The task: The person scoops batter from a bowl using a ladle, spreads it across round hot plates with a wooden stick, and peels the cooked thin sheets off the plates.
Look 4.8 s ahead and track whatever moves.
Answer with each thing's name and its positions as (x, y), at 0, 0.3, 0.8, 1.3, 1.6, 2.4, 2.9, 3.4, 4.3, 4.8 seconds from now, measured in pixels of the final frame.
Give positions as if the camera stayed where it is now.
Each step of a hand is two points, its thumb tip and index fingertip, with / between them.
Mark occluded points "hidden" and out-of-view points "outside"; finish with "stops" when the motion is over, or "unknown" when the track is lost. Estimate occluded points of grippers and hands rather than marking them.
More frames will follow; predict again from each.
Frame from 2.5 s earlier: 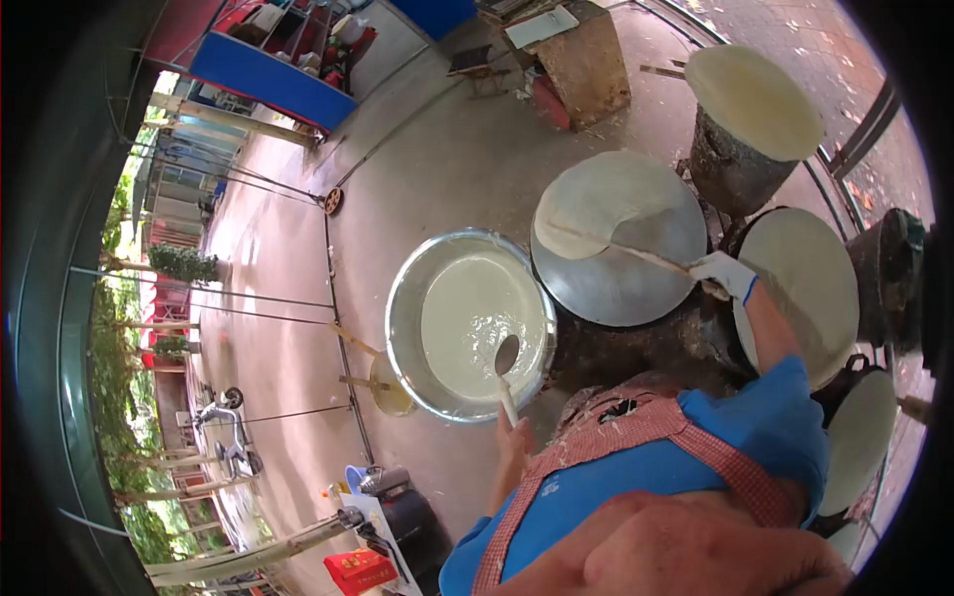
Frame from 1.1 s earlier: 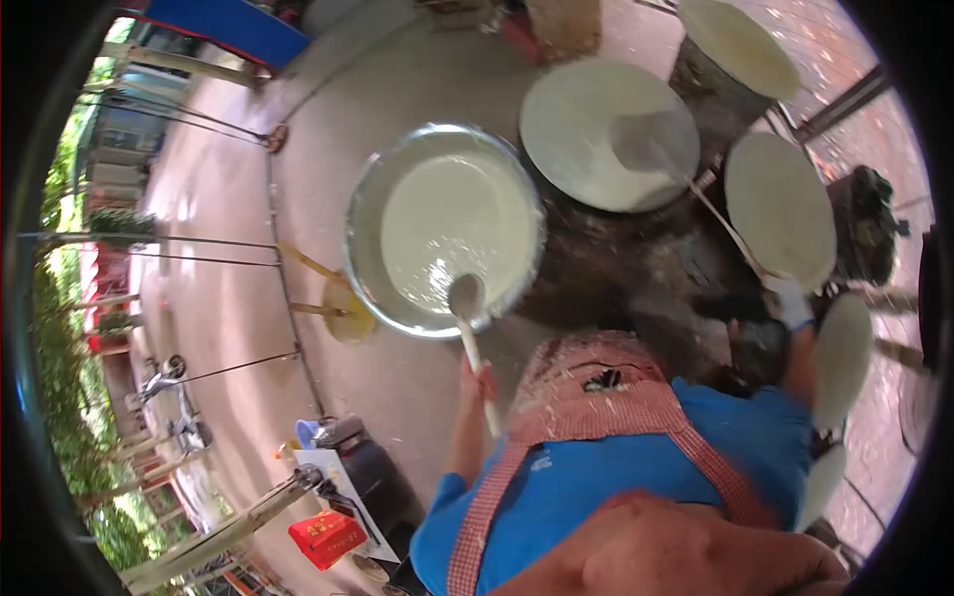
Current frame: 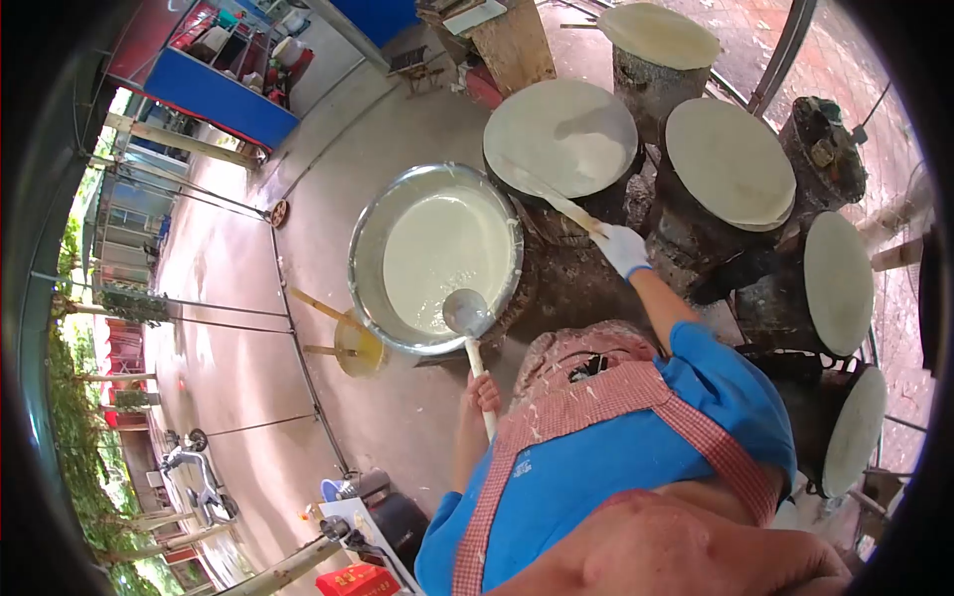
metal ladle with pale handle: (474, 355) (487, 339) (504, 316) (499, 320) (477, 323) (505, 189) (512, 228) (564, 284) (574, 308) (577, 275)
long flat wooden stick: (555, 200) (597, 163) (620, 178) (600, 163) (593, 170) (642, 167) (580, 198) (647, 221) (773, 34) outside
thin round cooked sheet: (729, 162) (729, 162) (729, 162) (729, 162) (729, 162) (729, 162) (729, 162) (729, 162) (763, 78) (758, 43)
left hand: (479, 373)/(474, 391) (489, 358)/(485, 370) (510, 341)/(506, 352) (501, 341)/(498, 351) (478, 342)/(482, 338) (512, 193)/(505, 204) (516, 229)/(525, 235) (554, 296)/(571, 288) (565, 320)/(579, 313) (572, 287)/(584, 277)
right hand: (602, 231)/(607, 224) (618, 204)/(621, 202) (649, 211)/(651, 210) (621, 174)/(622, 175) (624, 201)/(623, 205) (660, 200)/(666, 197) (630, 254)/(635, 238) (703, 266)/(712, 253) (801, 75)/(806, 65) outside

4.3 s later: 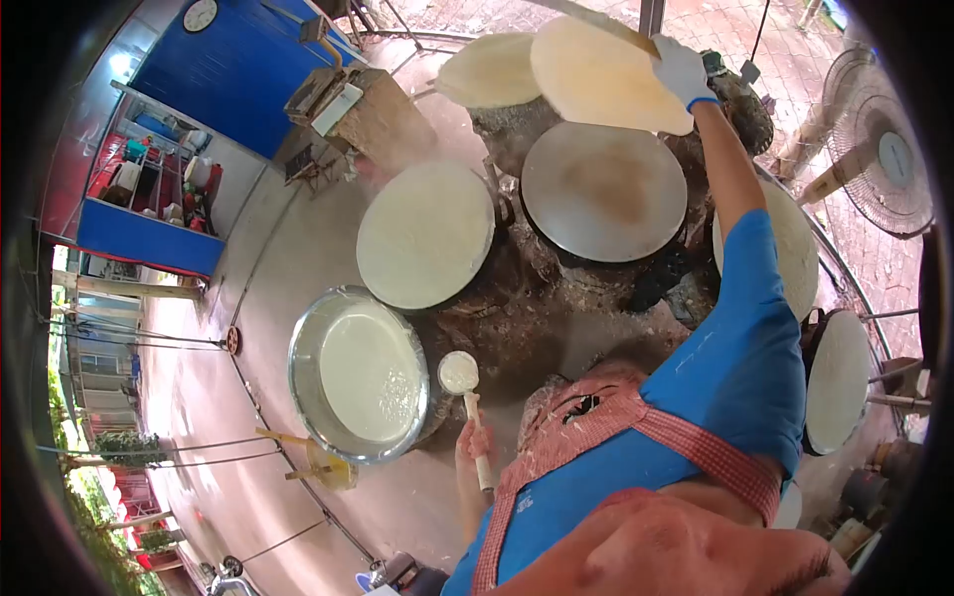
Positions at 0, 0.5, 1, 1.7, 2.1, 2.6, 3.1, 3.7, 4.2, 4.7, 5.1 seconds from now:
metal ladle with pale handle: (471, 408) (462, 381) (457, 368) (444, 372) (377, 415) (368, 422) (191, 459) (382, 410) (599, 190) (578, 142) (517, 234)
long flat wooden stick: (604, 22) outside outside (490, 62) (383, 295) (400, 384) (227, 353) (456, 383) (693, 216) (663, 189) (658, 170)
thin round cooked sheet: (611, 77) (592, 39) (508, 37) (502, 70) stops
left hand: (467, 421)/(477, 412) (461, 394)/(468, 381) (457, 382)/(463, 371) (445, 388)/(451, 379) (394, 426)/(388, 419) (371, 418)/(373, 426) (213, 466)/(210, 462) (378, 417)/(388, 428) (612, 210)/(603, 196) (579, 169)/(575, 137) (520, 261)/(509, 230)
right hand: (650, 55)/(653, 39) outside (553, 0)/(559, 7) (520, 95)/(533, 92) (410, 277)/(412, 265) (430, 377)/(440, 358) (315, 364)/(316, 343) (519, 404)/(527, 390) (724, 302)/(731, 288) (684, 241)/(686, 238) (659, 218)/(661, 216)

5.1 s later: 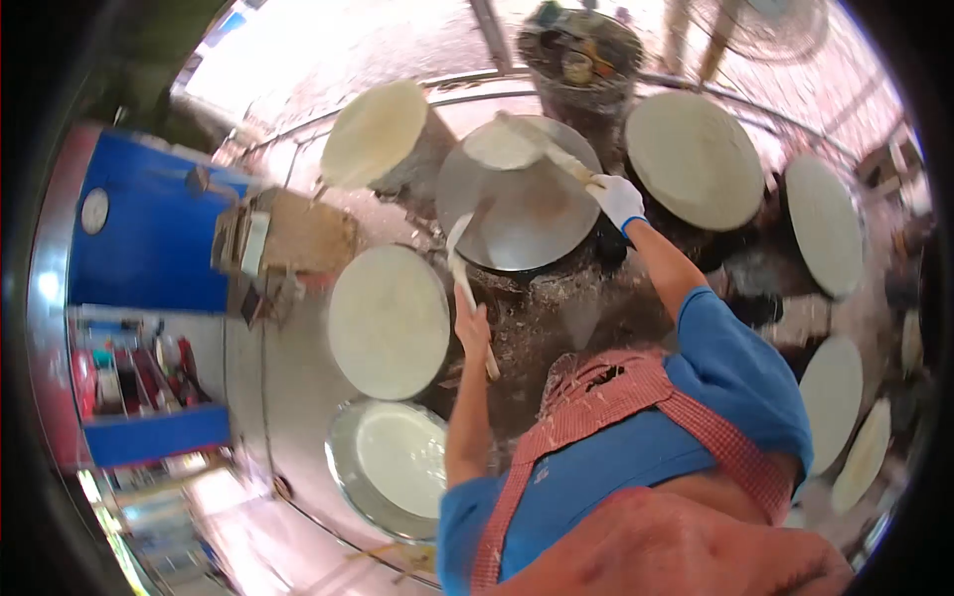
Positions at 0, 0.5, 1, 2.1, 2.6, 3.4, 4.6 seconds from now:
metal ladle with pale handle: (464, 283) (465, 304) (464, 320) (506, 391) (518, 410) (498, 438) (515, 430)
long flat wooden stick: (555, 152) (529, 185) (543, 169) (530, 207) (546, 204) (526, 287) (570, 267)
left hand: (480, 305)/(455, 283) (480, 332)/(457, 310) (494, 346)/(462, 329) (532, 402)/(516, 399) (541, 419)/(530, 416) (513, 459)/(506, 454) (522, 455)/(526, 454)
right hand: (579, 196)/(580, 191) (575, 218)/(570, 213) (586, 175)/(579, 176) (581, 178)/(577, 183) (587, 170)/(588, 174) (584, 322)/(588, 311) (616, 284)/(619, 275)

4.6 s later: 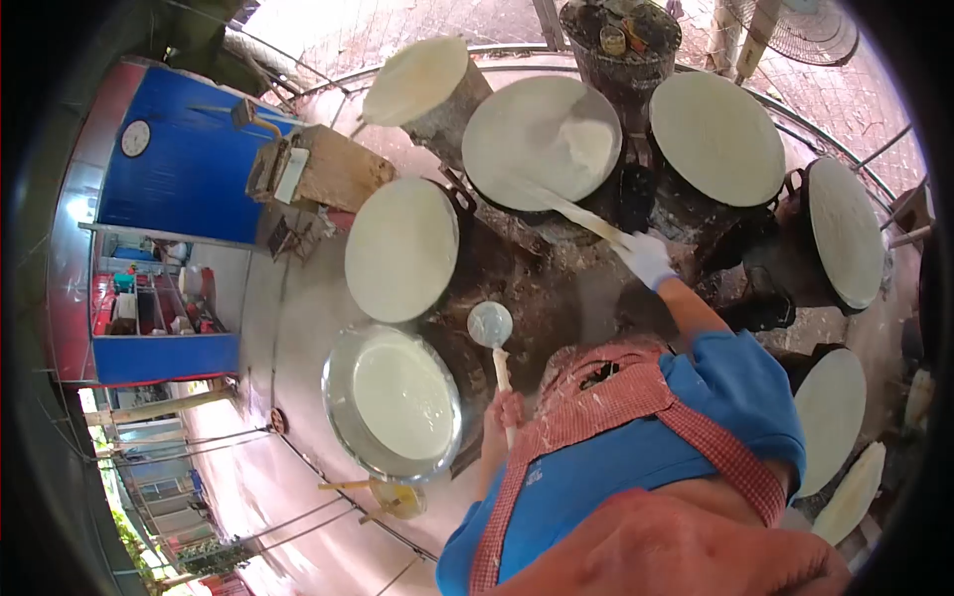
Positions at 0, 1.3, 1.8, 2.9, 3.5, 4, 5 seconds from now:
metal ladle with pale handle: (501, 365) (488, 355) (477, 267) (618, 301) (740, 395) (728, 443) (718, 468)
long flat wooden stick: (578, 213) (582, 163) (604, 150) (683, 278) (714, 565) (685, 533) hidden
thin round cooked sheet: hidden hidden hidden (721, 572) (721, 572) (721, 572) outside
left hand: (504, 393)/(507, 392) (486, 374)/(486, 388) (481, 278)/(480, 298) (606, 305)/(616, 313) (736, 384)/(734, 398) (726, 430)/(721, 448) (710, 460)/(711, 475)
right hand: (621, 235)/(626, 229) (616, 195)/(617, 191) (636, 177)/(639, 174) (701, 356)/(711, 343) (675, 563)/(669, 563) (629, 540)/(624, 548) unknown

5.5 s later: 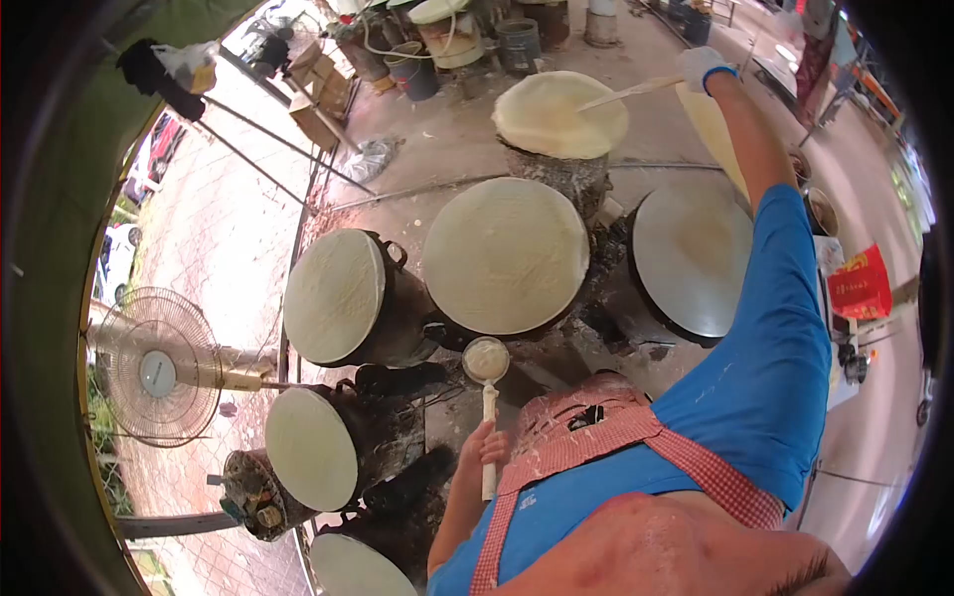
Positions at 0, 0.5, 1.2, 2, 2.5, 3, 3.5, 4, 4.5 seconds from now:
metal ladle with pale handle: (489, 402) (477, 394) (469, 405) (318, 344) (314, 388) (330, 461) (498, 540) outside outside
long flat wooden stick: (638, 89) (666, 70) (620, 89) (347, 312) (339, 322) (350, 347) (372, 437) outside outside
thin round cooked sheet: (713, 131) (556, 78) (559, 115) stops
left hand: (487, 419)/(495, 417) (478, 409)/(481, 419) (473, 415)/(476, 404) (328, 338)/(326, 345) (301, 375)/(310, 381) (337, 472)/(338, 463) (502, 545)/(495, 537) outside outside/(660, 594)
right hand: (691, 74)/(689, 70) (616, 44)/(620, 55) (616, 112)/(634, 118) (393, 325)/(394, 320) (384, 325)/(388, 315) (390, 352)/(393, 341) (424, 409)/(417, 406) (524, 592)/(512, 587) outside

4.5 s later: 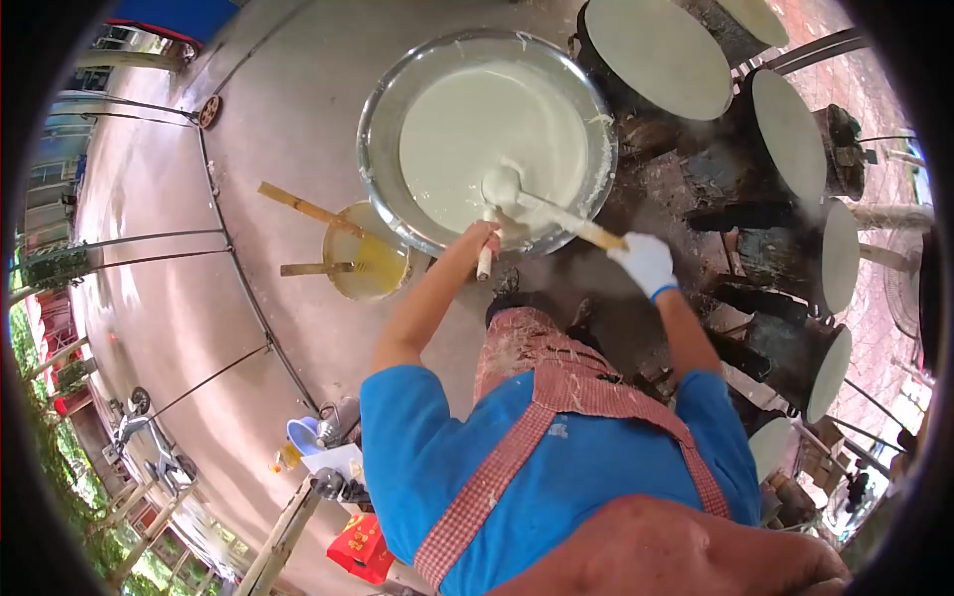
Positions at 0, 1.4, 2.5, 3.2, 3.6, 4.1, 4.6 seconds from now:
metal ladle with pale handle: (492, 218) (704, 398) (684, 566) (694, 481) (692, 483) (697, 448) (694, 429)
long flat wooden stick: (563, 219) (661, 437) (600, 564) (622, 562) (627, 551) (618, 550) (616, 559)
left hand: (498, 223)/(494, 229) (706, 389)/(703, 402) (675, 551)/(685, 565) (688, 470)/(699, 481) (686, 473)/(699, 479) (683, 447)/(701, 439) (678, 432)/(693, 421)
right hand: (616, 253)/(632, 250) (612, 476)/(606, 473) (593, 547)/(591, 545) (614, 549)/(614, 545) (603, 550)/(604, 545) (592, 556)/(593, 551) (598, 562)/(601, 557)

